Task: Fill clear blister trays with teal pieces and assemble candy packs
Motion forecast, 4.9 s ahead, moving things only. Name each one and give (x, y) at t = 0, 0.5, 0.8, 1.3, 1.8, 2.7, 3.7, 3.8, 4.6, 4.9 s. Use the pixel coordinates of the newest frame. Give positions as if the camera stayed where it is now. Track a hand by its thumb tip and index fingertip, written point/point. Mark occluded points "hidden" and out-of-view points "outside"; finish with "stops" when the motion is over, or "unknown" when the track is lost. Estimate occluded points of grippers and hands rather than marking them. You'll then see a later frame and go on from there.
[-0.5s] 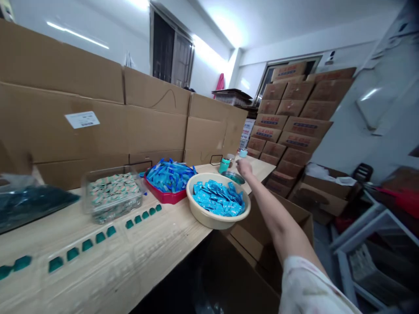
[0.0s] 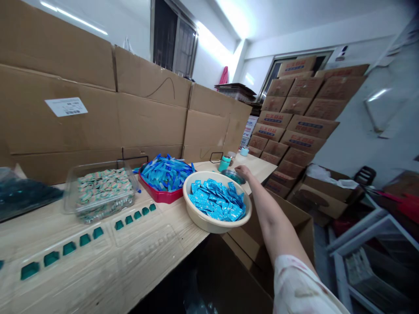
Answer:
right hand: (234, 166)/(236, 166) (126, 192)/(124, 183) unknown

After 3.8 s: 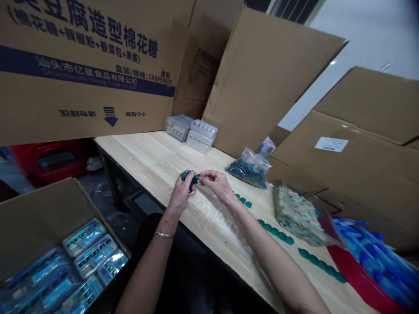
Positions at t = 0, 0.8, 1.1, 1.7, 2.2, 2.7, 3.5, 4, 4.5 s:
handful of teal pieces: (189, 178) (193, 177) (194, 177) (195, 178) (191, 178) (178, 175) (181, 178) stops
left hand: (195, 172)/(196, 174) (201, 175)/(199, 174) (203, 176)/(199, 176) (202, 175)/(202, 176) (199, 174)/(198, 177) (185, 168)/(186, 171) (187, 171)/(188, 173) stops
right hand: (200, 178)/(199, 176) (206, 173)/(206, 171) (205, 174)/(205, 172) (208, 176)/(204, 171) (201, 177)/(199, 176) (206, 172)/(202, 174) (203, 174)/(200, 173) (201, 177)/(199, 177) (193, 182)/(194, 176)

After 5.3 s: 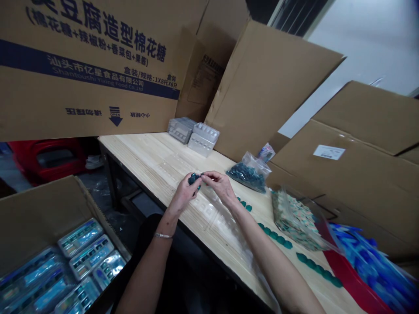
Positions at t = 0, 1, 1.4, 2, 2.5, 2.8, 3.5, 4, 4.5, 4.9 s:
handful of teal pieces: (194, 180) (196, 180) (193, 179) (191, 179) (176, 176) (176, 177) (185, 180) (181, 174) (171, 172) (170, 173)
small teal piece: hidden hidden hidden hidden hidden hidden (195, 175) (193, 169) (195, 161) (192, 164)
left hand: (203, 178)/(201, 179) (205, 180)/(203, 178) (201, 180)/(199, 178) (201, 180)/(198, 181) (183, 169)/(183, 172) (182, 168)/(184, 172) (193, 180)/(192, 177) (189, 171)/(189, 171) (180, 168)/(179, 170) (176, 167)/(177, 170)
right hand: (202, 177)/(202, 175) (210, 177)/(207, 178) (207, 179)/(204, 178) (204, 181)/(201, 178) (201, 170)/(198, 170) (197, 173)/(195, 177) (186, 180)/(183, 178) (197, 167)/(193, 165) (196, 162)/(194, 160) (193, 165)/(190, 164)

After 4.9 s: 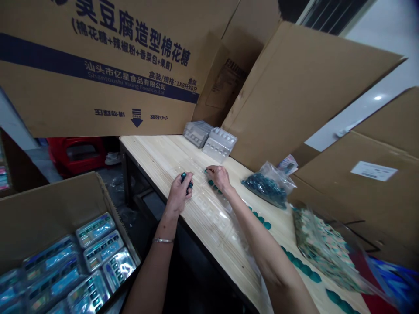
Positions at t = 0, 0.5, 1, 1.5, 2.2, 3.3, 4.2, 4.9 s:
handful of teal pieces: (186, 180) (192, 184) (194, 188) (196, 181) (198, 182) (182, 177) (196, 189) (199, 185)
small teal piece: hidden hidden (200, 181) (206, 177) (207, 181) (202, 168) stops
left hand: (193, 174)/(193, 177) (190, 172)/(195, 175) (193, 174)/(198, 176) (206, 180)/(204, 178) (207, 182)/(204, 180) (192, 174)/(189, 174) (198, 175)/(204, 175) (206, 185)/(206, 174)
right hand: (208, 171)/(205, 170) (205, 175)/(204, 176) (204, 184)/(201, 181) (210, 179)/(208, 176) (211, 185)/(205, 181) (203, 167)/(201, 167) (195, 178)/(194, 179) (203, 179)/(202, 176)

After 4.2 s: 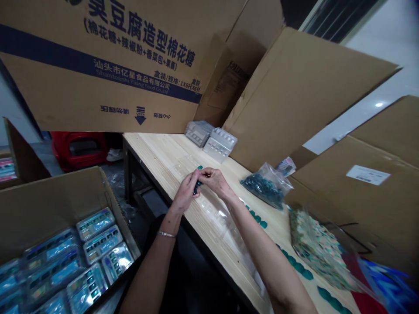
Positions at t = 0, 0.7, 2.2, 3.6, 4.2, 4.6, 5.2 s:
handful of teal pieces: (196, 186) (199, 182) (201, 180) (181, 174) (183, 178) stops
small teal piece: hidden hidden (209, 177) (199, 160) (195, 164) stops
left hand: (199, 172)/(205, 172) (206, 182)/(207, 172) (210, 180)/(208, 177) (188, 171)/(188, 170) (184, 167)/(187, 168) (186, 169)/(188, 169) (181, 168)/(188, 168)
right hand: (196, 175)/(195, 176) (203, 176)/(203, 173) (213, 178)/(208, 179) (201, 160)/(199, 158) (197, 165)/(194, 164) (197, 165)/(194, 163) (189, 177)/(188, 175)

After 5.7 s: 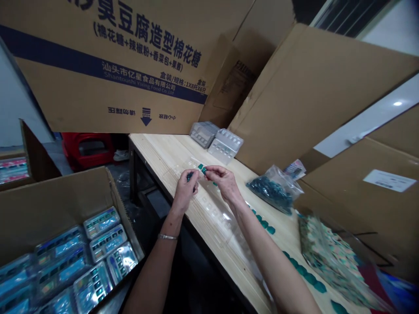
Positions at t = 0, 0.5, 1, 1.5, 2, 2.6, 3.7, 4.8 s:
handful of teal pieces: (190, 176) (197, 180) (201, 181) (200, 181) (178, 175) hidden (189, 176) (199, 178)
small teal piece: (204, 170) (208, 177) (211, 179) (206, 177) (198, 159) (194, 162) stops
small teal piece: hidden hidden hidden hidden hidden hidden (195, 172) (208, 177)
left hand: (199, 172)/(199, 173) (206, 177)/(206, 176) (210, 180)/(209, 177) (206, 181)/(208, 179) (186, 171)/(185, 172) unknown
right hand: (206, 173)/(206, 168) (211, 176)/(209, 177) (215, 179)/(211, 180) (209, 177)/(208, 177) (200, 159)/(197, 157) (198, 164)/(194, 163) (200, 176)/(194, 172) (213, 176)/(207, 175)

